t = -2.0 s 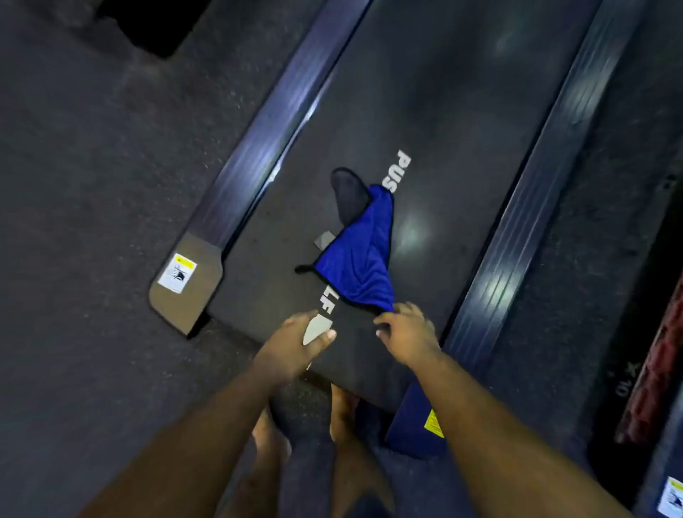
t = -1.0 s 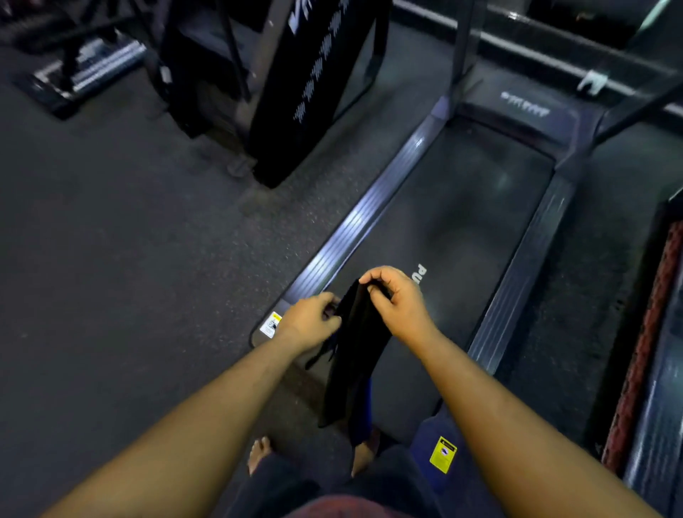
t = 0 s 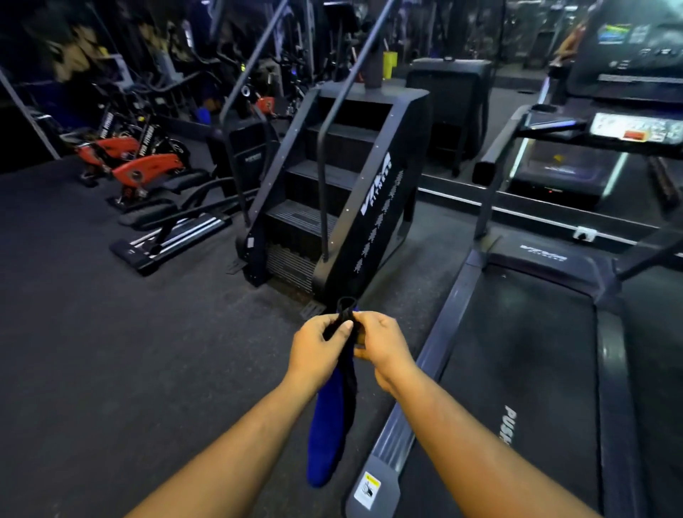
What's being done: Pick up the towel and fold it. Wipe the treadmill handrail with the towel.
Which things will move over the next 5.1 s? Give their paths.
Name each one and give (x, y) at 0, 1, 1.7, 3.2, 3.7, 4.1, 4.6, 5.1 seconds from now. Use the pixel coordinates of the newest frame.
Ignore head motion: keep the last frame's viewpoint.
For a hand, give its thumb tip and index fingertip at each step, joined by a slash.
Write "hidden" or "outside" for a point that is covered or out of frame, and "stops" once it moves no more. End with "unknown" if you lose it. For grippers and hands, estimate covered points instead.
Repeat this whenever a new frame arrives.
blue and gray towel: (333, 401) (321, 226) (372, 230) (477, 179) (476, 163) (474, 157) (482, 142) (480, 145)
left hand: (349, 324)/(351, 318) (289, 224)/(297, 221) (360, 196)/(353, 189) (493, 140)/(496, 141) (488, 139)/(505, 147) (478, 139)/(507, 144) (476, 135)/(505, 130) (476, 129)/(504, 127)
right hand: (353, 317)/(339, 322) (310, 166)/(304, 168) (378, 204)/(386, 207) (478, 141)/(494, 149) (487, 142)/(506, 148) (495, 139)/(507, 152) (494, 138)/(505, 146) (494, 146)/(494, 150)

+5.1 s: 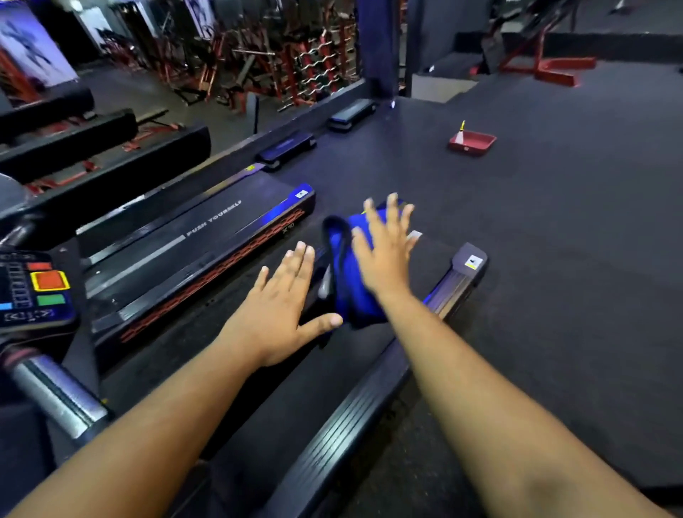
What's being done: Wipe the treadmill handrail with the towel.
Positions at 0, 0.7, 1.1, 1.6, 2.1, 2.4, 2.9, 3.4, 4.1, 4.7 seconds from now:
blue and gray towel: (363, 265) (351, 273) (340, 279) (307, 316) (320, 327) (321, 313) (302, 322) (262, 361) (247, 368) (205, 437)
left hand: (337, 316)/(307, 247) (342, 320)/(310, 250) (329, 302)/(283, 235) (278, 374)/(248, 286) (284, 379)/(266, 289) (285, 382)/(265, 289) (282, 366)/(250, 279) (176, 474)/(160, 355) (93, 488)/(116, 355) (146, 487)/(165, 361)
right hand: (359, 226)/(377, 201) (336, 249)/(377, 226) (308, 263)/(321, 235) (281, 308)/(309, 266) (316, 308)/(356, 292) (307, 307)/(344, 287) (266, 318)/(274, 289) (224, 355)/(244, 311) (213, 349)/(237, 317) (177, 423)/(252, 389)

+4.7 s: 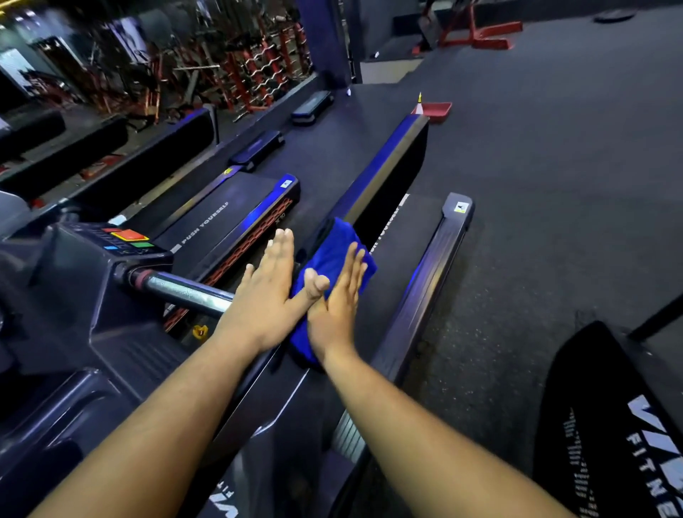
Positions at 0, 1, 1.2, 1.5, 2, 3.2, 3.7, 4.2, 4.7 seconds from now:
blue and gray towel: (331, 283) (328, 260) (338, 243) (321, 277) (269, 334) (194, 433) (120, 508) outside outside
left hand: (324, 280)/(286, 231) (319, 271)/(262, 222) (311, 285)/(250, 231) (268, 371)/(199, 311) (188, 499)/(100, 411) outside/(1, 464) outside outside outside
right hand: (311, 270)/(355, 245) (296, 264)/(298, 239) (302, 238)/(309, 221) (289, 288)/(276, 254) (222, 351)/(221, 310) (96, 499)/(131, 399) outside/(60, 449) outside outside

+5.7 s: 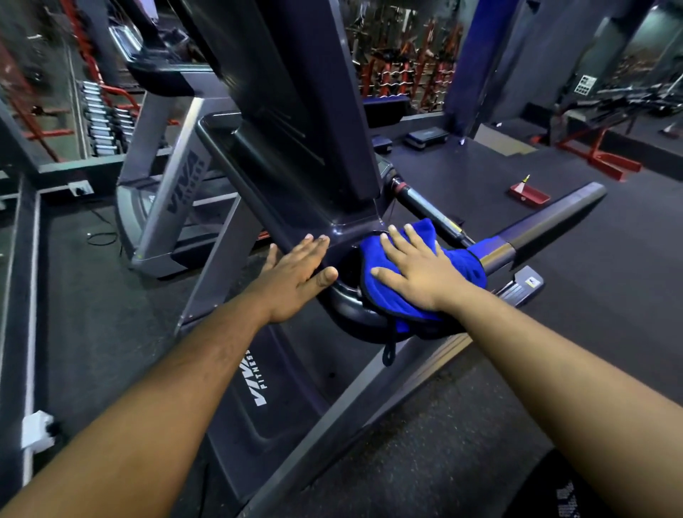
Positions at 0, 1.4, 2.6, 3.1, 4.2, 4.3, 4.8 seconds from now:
blue and gray towel: (416, 278) (379, 297) (403, 270) (433, 286) (426, 218) (444, 227) (465, 231)
left hand: (335, 272)/(327, 236) (324, 265)/(324, 234) (335, 269)/(323, 232) (383, 304)/(359, 241) (479, 270)/(428, 222) (479, 268)/(428, 220) (479, 261)/(420, 214)
right hand: (378, 269)/(387, 231) (346, 306)/(349, 271) (360, 272)/(369, 246) (404, 281)/(416, 253) (430, 232)/(420, 190) (442, 235)/(426, 200) (452, 218)/(437, 205)

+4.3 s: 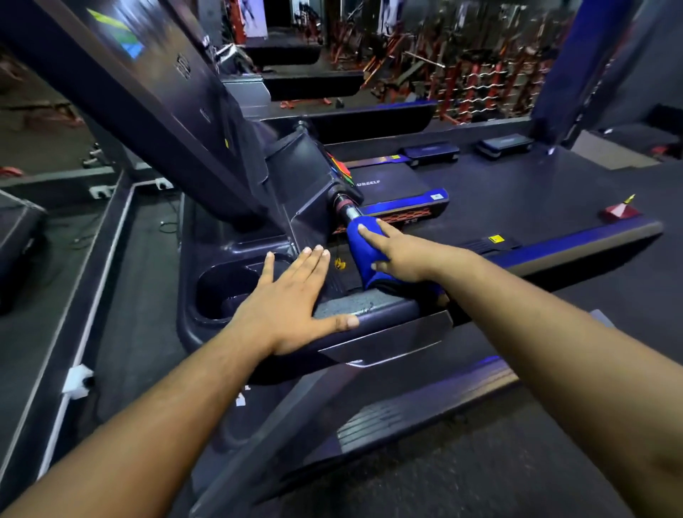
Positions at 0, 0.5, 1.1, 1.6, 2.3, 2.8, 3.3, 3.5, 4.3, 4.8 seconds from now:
blue and gray towel: (379, 256) (386, 265) (354, 304) (367, 307) (550, 262) (533, 261) (520, 297) (499, 293) (614, 252) (618, 255)
left hand: (355, 317)/(326, 248) (341, 309)/(306, 240) (315, 330)/(309, 250) (327, 347)/(320, 259) (486, 310)/(454, 240) (495, 310)/(463, 237) (493, 312)/(465, 239) (511, 306)/(476, 236) (619, 269)/(569, 214) (623, 263)/(572, 212)
right hand: (373, 265)/(362, 222) (366, 247)/(359, 231) (311, 342)/(300, 310) (342, 331)/(338, 303) (521, 255)/(516, 242) (515, 262)/(518, 244) (494, 284)/(533, 269) (494, 270)/(507, 248) (597, 238)/(592, 222) (609, 228)/(617, 215)

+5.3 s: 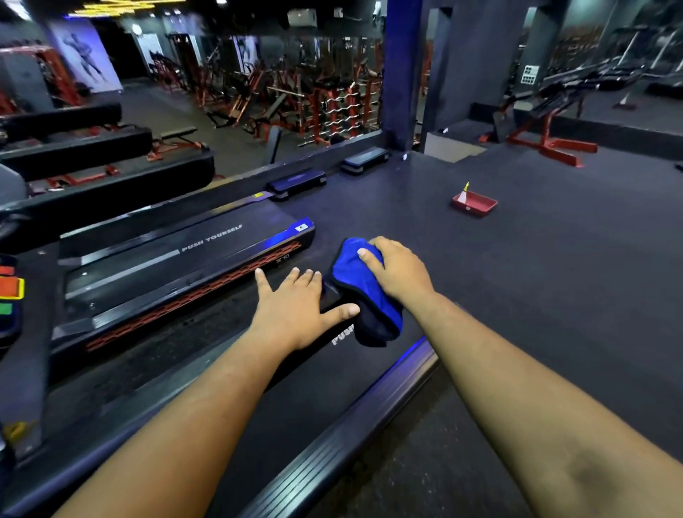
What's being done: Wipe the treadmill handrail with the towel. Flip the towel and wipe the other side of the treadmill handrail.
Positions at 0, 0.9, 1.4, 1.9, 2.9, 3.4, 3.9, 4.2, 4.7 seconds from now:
blue and gray towel: (365, 288) (429, 197) (398, 165) (335, 157) (273, 139) (244, 137) (229, 132) (251, 128) (278, 121)
left hand: (362, 299)/(325, 268) (417, 184)/(419, 183) (384, 173)/(374, 180) (331, 150)/(332, 142) (258, 146)/(251, 165) (237, 156)/(224, 162) (206, 127)/(216, 129) (230, 113)/(227, 120) (270, 107)/(242, 87)
right hand: (366, 249)/(371, 245) (441, 188)/(447, 183) (399, 147)/(404, 142) (337, 149)/(330, 148) (232, 103)/(243, 107) (218, 117)/(220, 119) (195, 115)/(196, 116) (230, 121)/(234, 123) (247, 111)/(241, 113)

